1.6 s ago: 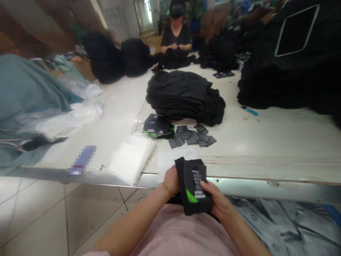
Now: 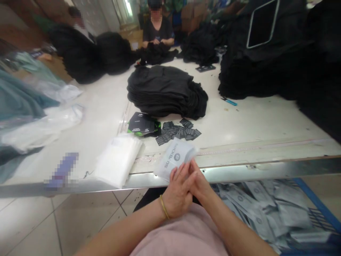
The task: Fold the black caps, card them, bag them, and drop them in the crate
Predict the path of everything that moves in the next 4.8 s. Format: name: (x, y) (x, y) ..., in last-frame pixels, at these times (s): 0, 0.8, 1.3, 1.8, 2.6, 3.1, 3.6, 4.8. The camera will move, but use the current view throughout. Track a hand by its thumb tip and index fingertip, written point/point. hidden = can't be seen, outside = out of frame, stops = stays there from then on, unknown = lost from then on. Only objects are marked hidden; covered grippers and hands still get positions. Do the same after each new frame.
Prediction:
frosted plastic bag: (176, 159) (176, 170) (277, 193) (253, 201) hidden hidden hidden hidden
black cap: hidden hidden hidden hidden (167, 77) (165, 77) (193, 160) hidden
left hand: (191, 190)/(196, 171) (187, 144)/(184, 146) (201, 148)/(201, 141) (172, 149)/(173, 146) (140, 91)/(141, 90) (137, 85)/(138, 85) (159, 175)/(154, 177) unknown

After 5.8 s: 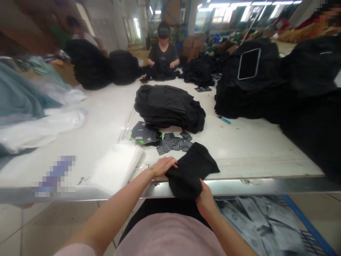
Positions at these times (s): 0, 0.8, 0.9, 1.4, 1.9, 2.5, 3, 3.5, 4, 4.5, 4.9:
black cap: (192, 171) (200, 169) (200, 170) (194, 175) (183, 179) (193, 173) (192, 175) (194, 175) (196, 176) (189, 180) (193, 180)
black and green card: hidden hidden hidden hidden (144, 132) (144, 131) (184, 173) (186, 174) (188, 175) (181, 176) (184, 178)
small dark tag: hidden hidden hidden hidden hidden hidden hidden (163, 148) (163, 149) (184, 177) (190, 179)
left hand: (175, 162)/(178, 166) (193, 157)/(190, 158) (196, 158)/(188, 158) (195, 167)/(187, 162) (185, 172)/(178, 161) (139, 132)/(134, 128) (175, 165)/(174, 163) (162, 152)/(161, 145) (163, 150)/(163, 145) (186, 182)/(189, 171) (124, 157)/(123, 154)
right hand: (190, 182)/(187, 178) (210, 170)/(206, 170) (209, 169)/(205, 171) (199, 180)/(196, 177) (186, 173)/(183, 169) (196, 167)/(195, 165) (193, 173)/(193, 169) (193, 172)/(195, 170) (195, 174)/(195, 171) (190, 177)/(189, 172) (193, 178)/(193, 175)

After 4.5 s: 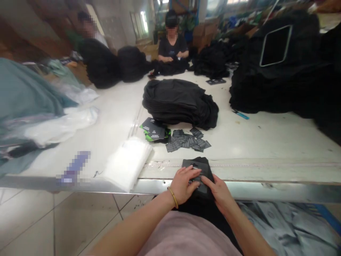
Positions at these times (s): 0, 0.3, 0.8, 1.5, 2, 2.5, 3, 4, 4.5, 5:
black cap: (201, 179) (205, 179) (206, 178) (222, 178) (208, 202) hidden hidden hidden hidden hidden
black and green card: (193, 176) (196, 177) (197, 176) (234, 177) (200, 201) hidden hidden hidden hidden hidden
small dark tag: (196, 176) (202, 178) (204, 177) (203, 186) (201, 194) hidden hidden hidden hidden hidden
frosted plastic bag: hidden (134, 158) (134, 157) (190, 173) (184, 166) (189, 176) (194, 187) outside (298, 234) hidden
left hand: (197, 182)/(201, 170) (134, 153)/(134, 150) (131, 152)/(133, 151) (183, 195)/(191, 194) (181, 186)/(198, 173) unknown
right hand: (203, 176)/(201, 171) (206, 177)/(205, 174) (206, 177)/(206, 172) (221, 181)/(217, 178) (202, 189)/(200, 184) unknown

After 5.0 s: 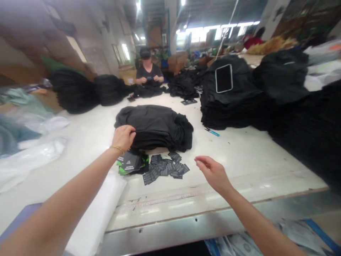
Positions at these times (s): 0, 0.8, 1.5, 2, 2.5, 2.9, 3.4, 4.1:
black cap: (150, 118) (154, 128) (178, 205) (184, 202) (183, 210) (188, 210) (197, 199) (203, 203)
left hand: (134, 133)/(136, 131) (129, 140)/(131, 138) (135, 190)/(134, 205) (138, 199)/(137, 198) (170, 221)/(170, 199) (175, 223)/(175, 205) (174, 200)/(176, 201) (186, 188)/(189, 195)
right hand: (197, 163)/(195, 159) (205, 144)/(205, 141) (215, 180)/(215, 177) (221, 196)/(221, 190) (195, 212)/(192, 195) (197, 244)/(190, 227) (202, 216)/(199, 213) (209, 214)/(205, 207)

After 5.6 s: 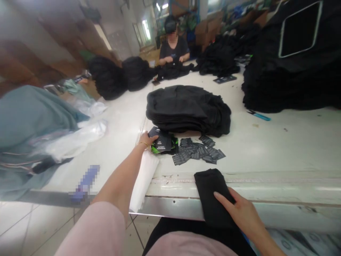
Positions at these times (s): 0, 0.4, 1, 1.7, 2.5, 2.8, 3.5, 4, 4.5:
black cap: (215, 197) (220, 195) (210, 193) (212, 196) (221, 198) (220, 201) (211, 221) (227, 233) (209, 214)
black and green card: hidden (161, 140) (201, 186) (204, 192) (212, 194) (212, 197) (216, 220) (214, 229) hidden
small dark tag: hidden hidden hidden (206, 189) (217, 195) (217, 198) (217, 212) (214, 217) hidden
frosted plastic bag: hidden hidden hidden hidden (140, 171) (134, 172) (186, 178) (190, 177) (200, 194)
right hand: (215, 193)/(216, 188) (221, 186)/(216, 183) (214, 186)/(207, 183) (213, 191)/(209, 183) (217, 197)/(217, 191) (218, 202)/(220, 192) (225, 207)/(217, 207) (213, 211)/(206, 200) (213, 200)/(203, 196)

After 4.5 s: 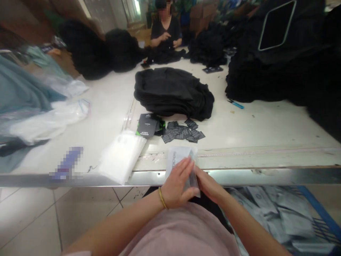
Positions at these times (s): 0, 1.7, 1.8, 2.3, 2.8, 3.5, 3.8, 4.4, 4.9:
frosted plastic bag: (182, 169) (289, 210) hidden hidden hidden hidden hidden hidden hidden
black cap: hidden hidden hidden (174, 82) (195, 135) (198, 159) (205, 162) (225, 160) (221, 162)
left hand: (197, 192)/(197, 165) (177, 121)/(177, 112) (168, 106)/(167, 91) (146, 93)/(145, 91) (162, 152)/(156, 148) (173, 146)/(170, 145) (202, 150)/(203, 153) (206, 162)/(219, 152) (214, 150)/(205, 149)
right hand: (192, 167)/(184, 166) (323, 203)/(325, 212) (323, 194)/(318, 198) (194, 107)/(199, 100) (265, 143)/(266, 141) (221, 157)/(226, 145) (183, 175)/(177, 169) (217, 184)/(230, 170) (232, 163)/(227, 163)

